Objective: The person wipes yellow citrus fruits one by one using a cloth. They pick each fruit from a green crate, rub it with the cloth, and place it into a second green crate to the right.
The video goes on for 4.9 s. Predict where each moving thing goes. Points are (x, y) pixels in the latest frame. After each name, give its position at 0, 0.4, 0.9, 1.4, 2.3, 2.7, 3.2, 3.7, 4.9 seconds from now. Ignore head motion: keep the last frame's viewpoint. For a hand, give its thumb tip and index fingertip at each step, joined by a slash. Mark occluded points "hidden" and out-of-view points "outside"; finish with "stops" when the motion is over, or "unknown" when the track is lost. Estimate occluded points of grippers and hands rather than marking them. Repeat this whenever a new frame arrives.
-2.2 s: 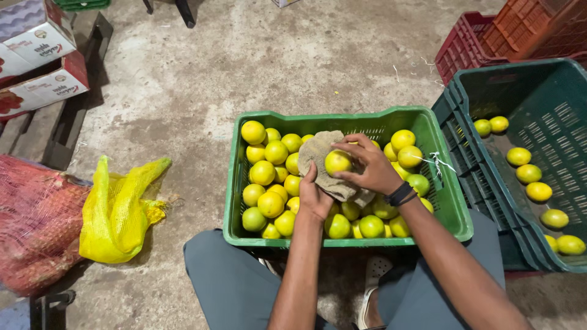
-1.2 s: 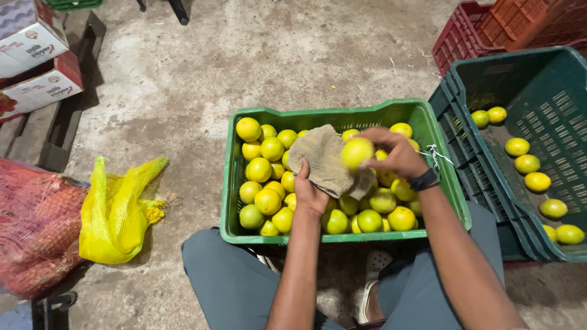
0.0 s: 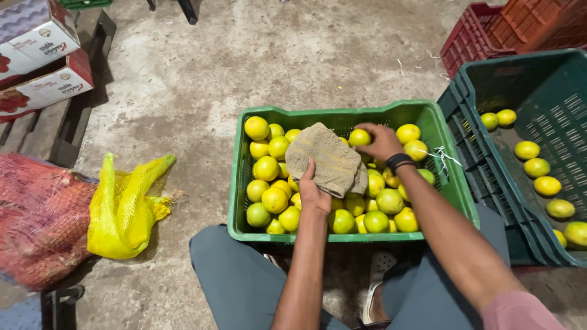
yellow citrus fruit: (360, 138) (337, 158) (337, 147) (344, 147) (335, 152) (333, 163) (339, 163) (344, 161) (342, 145)
left hand: (310, 159)/(316, 149) (311, 158)/(324, 147) stops
right hand: (355, 147)/(356, 126) (341, 172)/(342, 145) (338, 166)/(340, 135) (342, 162)/(346, 136) (346, 149)/(345, 138) (344, 164)/(335, 144) (342, 163)/(338, 151) (342, 161)/(339, 145) (346, 160)/(349, 132)

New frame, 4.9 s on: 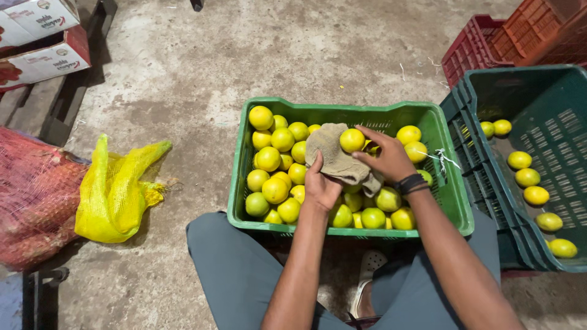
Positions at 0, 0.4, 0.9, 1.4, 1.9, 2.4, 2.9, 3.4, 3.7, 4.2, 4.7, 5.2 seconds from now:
yellow citrus fruit: (352, 140) (348, 148) (353, 143) (348, 145) (349, 143) (349, 148) (350, 145) (350, 153) (352, 143) (352, 146) (353, 163) (347, 163)
right hand: (354, 156)/(359, 128) (355, 153)/(358, 134) (355, 151)/(362, 130) (353, 163)/(355, 131) (352, 155)/(357, 129) (353, 161)/(352, 136) (349, 161)/(360, 131) (349, 164)/(358, 133) (347, 158)/(358, 131) (355, 161)/(355, 135) (355, 175)/(351, 150) (351, 171)/(347, 146)

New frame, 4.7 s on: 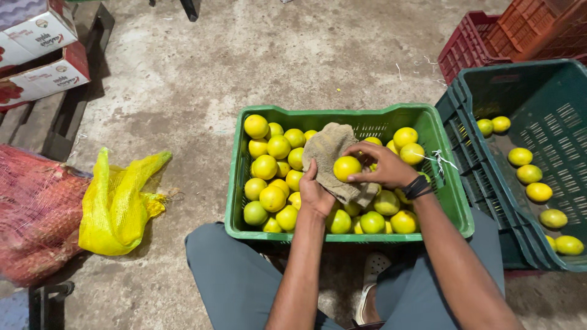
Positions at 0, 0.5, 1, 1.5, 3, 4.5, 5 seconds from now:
yellow citrus fruit: (347, 169) (341, 169) (344, 162) (349, 157) (349, 149) (352, 153) (351, 157)
right hand: (349, 180)/(345, 156) (346, 176)/(340, 152) (348, 174)/(345, 145) (345, 166)/(356, 143) (344, 164)/(351, 136) (350, 167)/(350, 141) (350, 171)/(348, 139)

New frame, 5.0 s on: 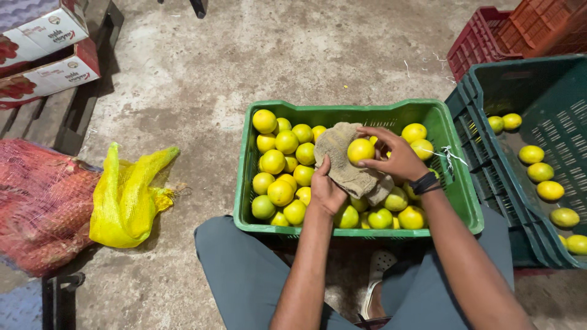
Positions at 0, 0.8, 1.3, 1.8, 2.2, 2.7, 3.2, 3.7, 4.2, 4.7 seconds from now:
beige wiping cloth: (348, 160) (346, 162) (347, 162) (350, 160) (346, 155) (340, 154) stops
yellow citrus fruit: (360, 152) (361, 148) (359, 147) (389, 130) (518, 150) (538, 176) hidden hidden hidden hidden
yellow citrus fruit: (421, 149) (421, 149) (421, 149) (421, 149) (421, 149) (419, 151) (364, 143) (345, 162) (340, 167) (345, 169)
left hand: (325, 155)/(345, 147) (326, 154)/(346, 147) (325, 154)/(346, 147) (321, 154)/(343, 146) (314, 154)/(335, 143) (308, 156)/(327, 143) (320, 153)/(336, 143) stops
right hand: (359, 166)/(357, 133) (356, 165)/(364, 134) (358, 164)/(358, 136) (383, 142)/(393, 119) (441, 119)/(449, 110) (396, 163)/(399, 145) (370, 158)/(370, 127) (353, 159)/(348, 143) (350, 172)/(343, 150) (346, 177)/(340, 160)

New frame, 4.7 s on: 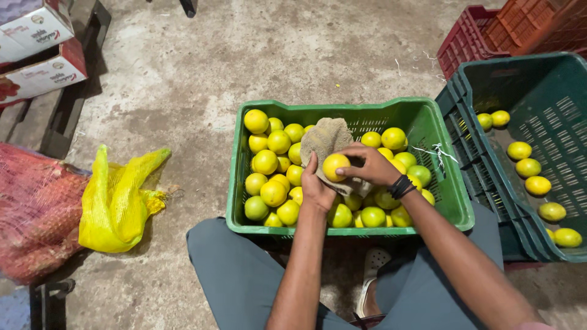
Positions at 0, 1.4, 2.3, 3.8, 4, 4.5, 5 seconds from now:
yellow citrus fruit: (337, 167) (348, 145) (337, 154) (347, 163) (348, 145) (350, 145) (345, 149)
right hand: (338, 176)/(333, 159) (339, 157)/(350, 126) (345, 153)/(348, 132) (343, 179)/(333, 144) (349, 146)/(356, 124) (348, 151)/(351, 131) (347, 150)/(350, 132)

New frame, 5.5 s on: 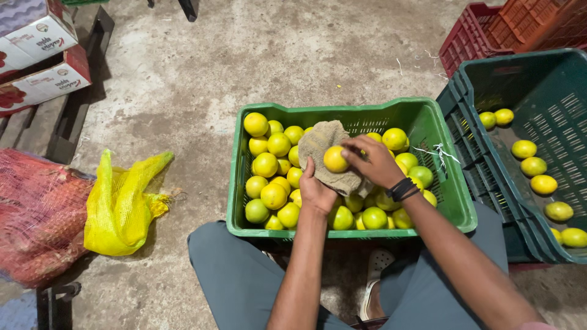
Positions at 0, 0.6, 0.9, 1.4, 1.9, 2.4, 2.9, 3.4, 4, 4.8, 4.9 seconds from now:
yellow citrus fruit: (337, 159) (341, 156) (339, 161) (338, 157) (342, 155) (352, 143) (342, 151) (345, 154) (341, 163) (563, 144) (546, 148)
left hand: (309, 156)/(329, 145) (309, 157)/(328, 145) (308, 157)/(327, 145) (308, 157)/(327, 145) (308, 156)/(326, 144) (310, 155)/(328, 145) (311, 156)/(331, 146) (312, 157)/(330, 146) (312, 157)/(330, 145) (299, 158)/(317, 145) (301, 159)/(318, 145)
right hand: (345, 155)/(344, 144) (344, 153)/(349, 137) (341, 174)/(338, 149) (340, 173)/(339, 142) (341, 167)/(345, 141) (349, 159)/(349, 130) (341, 167)/(341, 141) (344, 162)/(342, 136) (342, 177)/(338, 150) (385, 162)/(400, 150) (384, 175)/(396, 161)

